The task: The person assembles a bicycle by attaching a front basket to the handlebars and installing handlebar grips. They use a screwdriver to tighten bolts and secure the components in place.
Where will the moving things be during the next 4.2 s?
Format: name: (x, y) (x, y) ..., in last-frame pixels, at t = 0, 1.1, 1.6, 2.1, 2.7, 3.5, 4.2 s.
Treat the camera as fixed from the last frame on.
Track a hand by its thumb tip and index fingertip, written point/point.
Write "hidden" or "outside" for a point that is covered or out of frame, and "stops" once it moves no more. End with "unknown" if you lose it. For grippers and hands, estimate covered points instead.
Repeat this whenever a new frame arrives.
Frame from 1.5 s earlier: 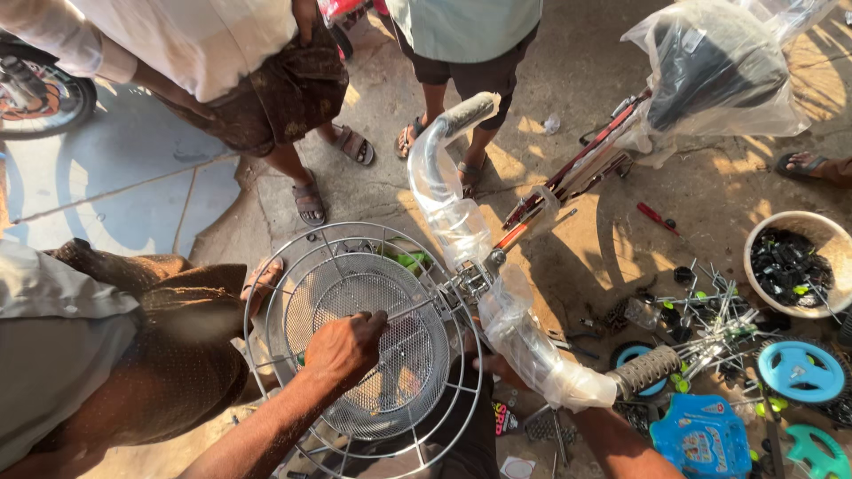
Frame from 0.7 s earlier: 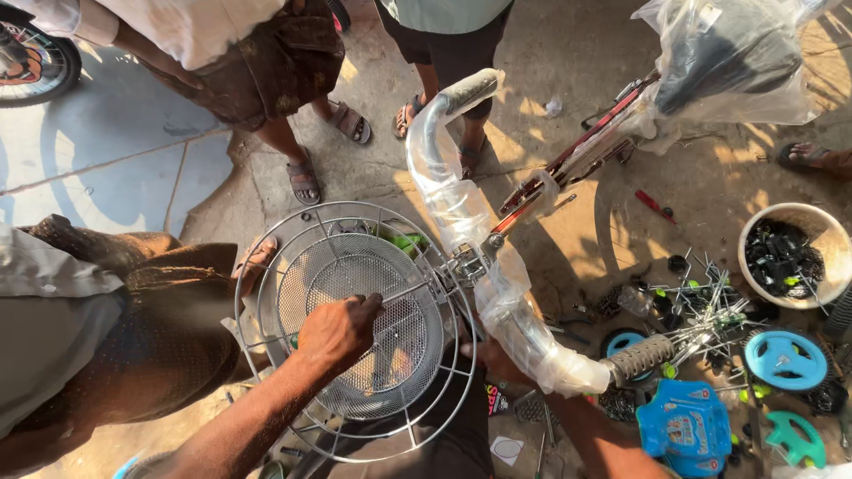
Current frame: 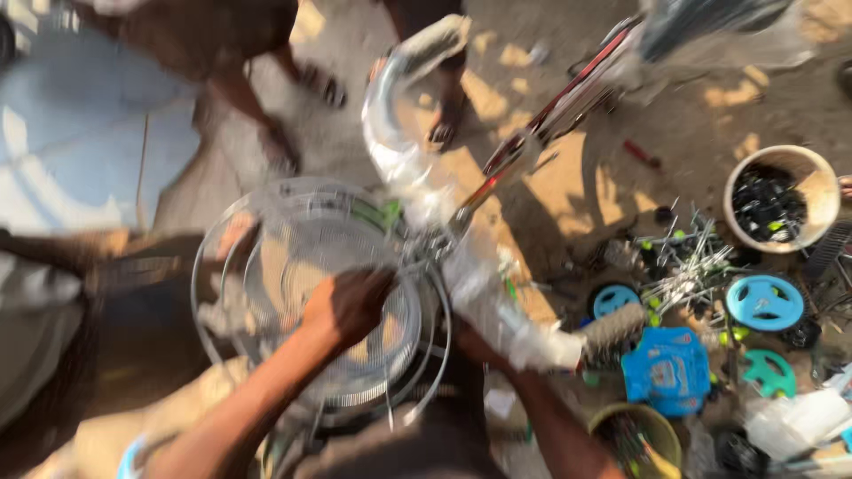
green-handled screwdriver: (373, 285) (344, 311) stops
left hand: (384, 310)/(391, 295) (353, 312)/(346, 311) (351, 312)/(349, 312) (356, 312)/(353, 319) (359, 312)/(355, 317) (356, 310)/(353, 317) (354, 309)/(347, 317)
right hand: (444, 350)/(442, 326) (442, 350)/(446, 306) (439, 352)/(436, 317) (433, 348)/(432, 311) (432, 349)/(428, 319) (431, 348)/(426, 324) (433, 343)/(430, 315)

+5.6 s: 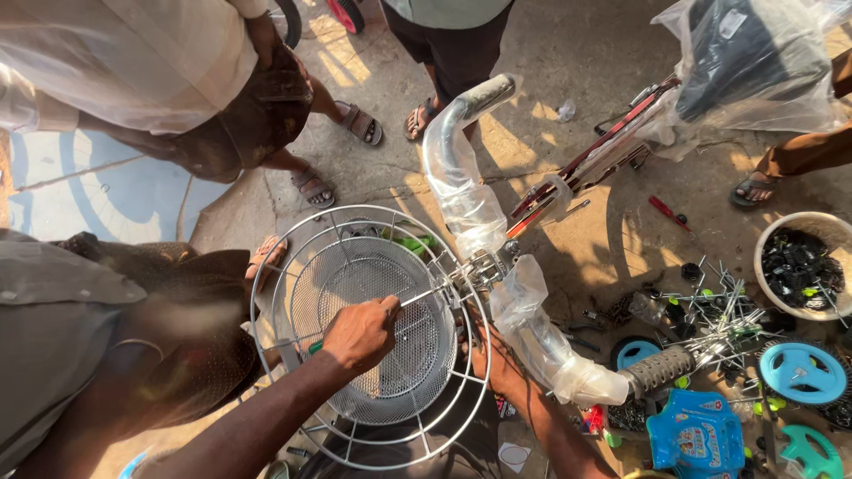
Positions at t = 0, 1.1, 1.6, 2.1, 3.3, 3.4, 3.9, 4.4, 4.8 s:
right hand: (469, 344)/(462, 326) (458, 349)/(455, 331) (458, 349)/(454, 328) (453, 341)/(450, 317) (475, 347)/(470, 328) (469, 343)/(464, 322) (471, 352)/(467, 330) (467, 337)/(467, 311) (487, 348)/(491, 315)

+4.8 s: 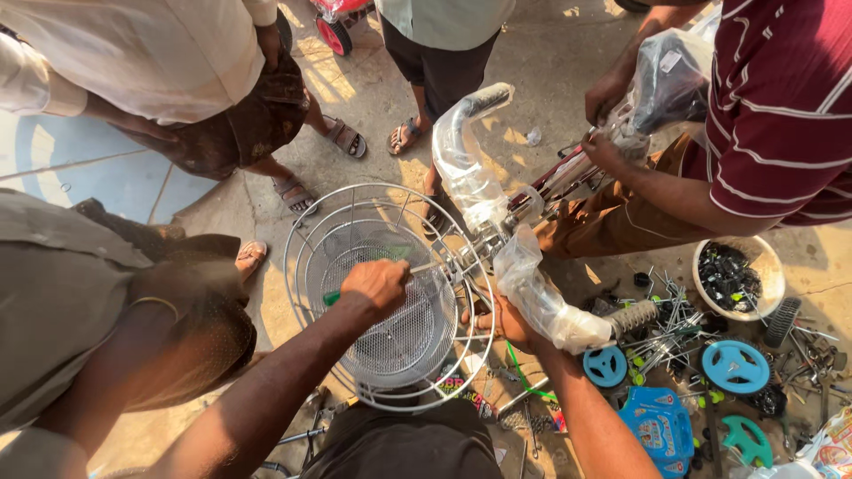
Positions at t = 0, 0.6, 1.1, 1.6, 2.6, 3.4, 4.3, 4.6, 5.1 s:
green-handled screwdriver: (393, 277) (282, 364) (304, 332) (279, 337) (341, 469) outside (552, 415) (524, 405) (526, 369)
metal pliers: hidden (491, 402) (481, 418) (455, 431) (417, 478) hidden hidden hidden hidden
left hand: (398, 278)/(398, 281) (303, 343)/(277, 333) (315, 336)/(307, 327) (291, 330)/(287, 328) (347, 475)/(345, 471) outside/(392, 472) (328, 370)/(318, 346) (311, 322)/(313, 300) (203, 317)/(236, 271)
right hand: (477, 321)/(478, 293) (486, 430)/(478, 411) (482, 450)/(477, 425) (450, 464)/(451, 441) (425, 450)/(415, 462) outside/(378, 458) (533, 435)/(533, 433) (514, 418)/(513, 400) (518, 385)/(514, 375)

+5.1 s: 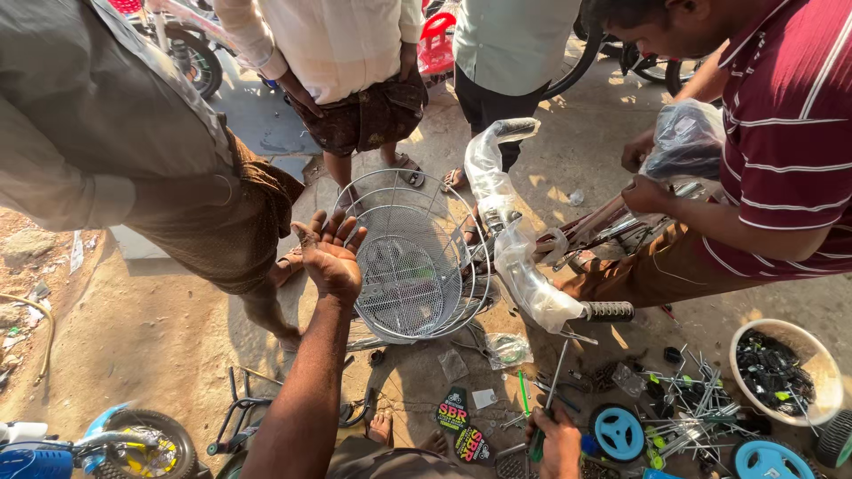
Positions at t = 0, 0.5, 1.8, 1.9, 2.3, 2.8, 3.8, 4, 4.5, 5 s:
green-handled screwdriver: (550, 398) (528, 392) hidden hidden outside outside outside outside outside outside
chrome bicycle bell with red lever: hidden hidden (566, 372) (569, 409) outside outside outside outside outside (804, 467)
left hand: (292, 229)/(322, 213) (284, 235)/(319, 210) (557, 356)/(570, 358) (574, 404)/(583, 396) outside outside outside outside outside (805, 451)/(792, 437)
right hand: (538, 410)/(537, 402) (520, 402)/(518, 390) (541, 425)/(542, 420) (537, 431)/(541, 420) outside outside outside outside outside outside

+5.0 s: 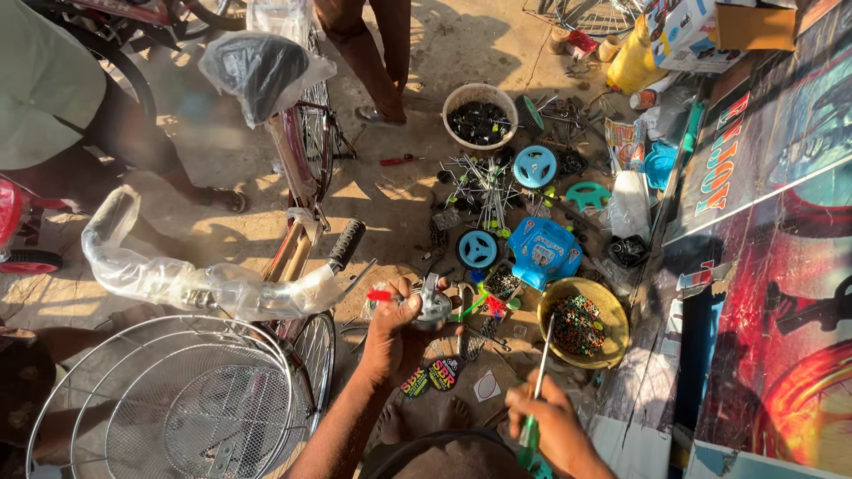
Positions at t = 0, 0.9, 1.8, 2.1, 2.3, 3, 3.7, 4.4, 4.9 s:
green-handled screwdriver: (538, 389) (477, 358) (475, 360) (473, 358) (482, 357) (483, 368) (498, 374) (528, 361) (554, 350)
chrome bicycle bell with red lever: (429, 306) (424, 273) (431, 270) (430, 270) (430, 270) (433, 290) (462, 326) (473, 356) (496, 362)
left hand: (413, 302)/(411, 294) (369, 260)/(404, 236) (365, 266)/(410, 237) (375, 264)/(411, 237) (404, 256)/(406, 236) (434, 301)/(414, 253) (492, 366)/(459, 293) (507, 400)/(476, 320) (529, 408)/(503, 323)
right hand: (513, 394)/(514, 371) (493, 392)/(497, 363) (498, 394)/(489, 366) (501, 389)/(487, 365) (500, 382)/(493, 352) (499, 385)/(480, 376) (501, 371)/(492, 361) (509, 358)/(502, 338) (516, 364)/(505, 338)

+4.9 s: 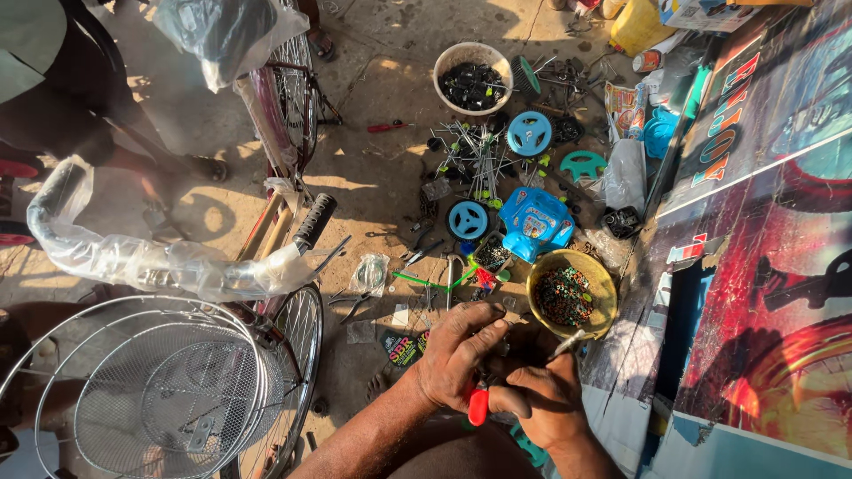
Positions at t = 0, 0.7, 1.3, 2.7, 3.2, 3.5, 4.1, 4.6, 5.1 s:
green-handled screwdriver: (554, 357) (561, 373) (493, 341) (255, 161) hidden hidden hidden hidden hidden
chrome bicycle bell with red lever: (490, 366) (546, 364) (460, 318) (210, 168) (195, 245) (180, 332) (293, 356) (337, 276) (362, 316)
left hand: (521, 419)/(500, 328) (576, 398)/(564, 321) (495, 337)/(461, 269) (216, 133)/(147, 129) (225, 195)/(130, 232) (203, 284)/(145, 335) (282, 366)/(274, 388) (319, 287)/(316, 298) (338, 341)/(341, 338)
right hand: (512, 368)/(502, 340) (557, 371)/(555, 343) (475, 325)/(466, 301) (243, 168)/(233, 165) (219, 224)/(201, 234) (221, 265)/(207, 276) (178, 118)/(172, 132) (169, 142)/(166, 155) (242, 106)/(243, 114)

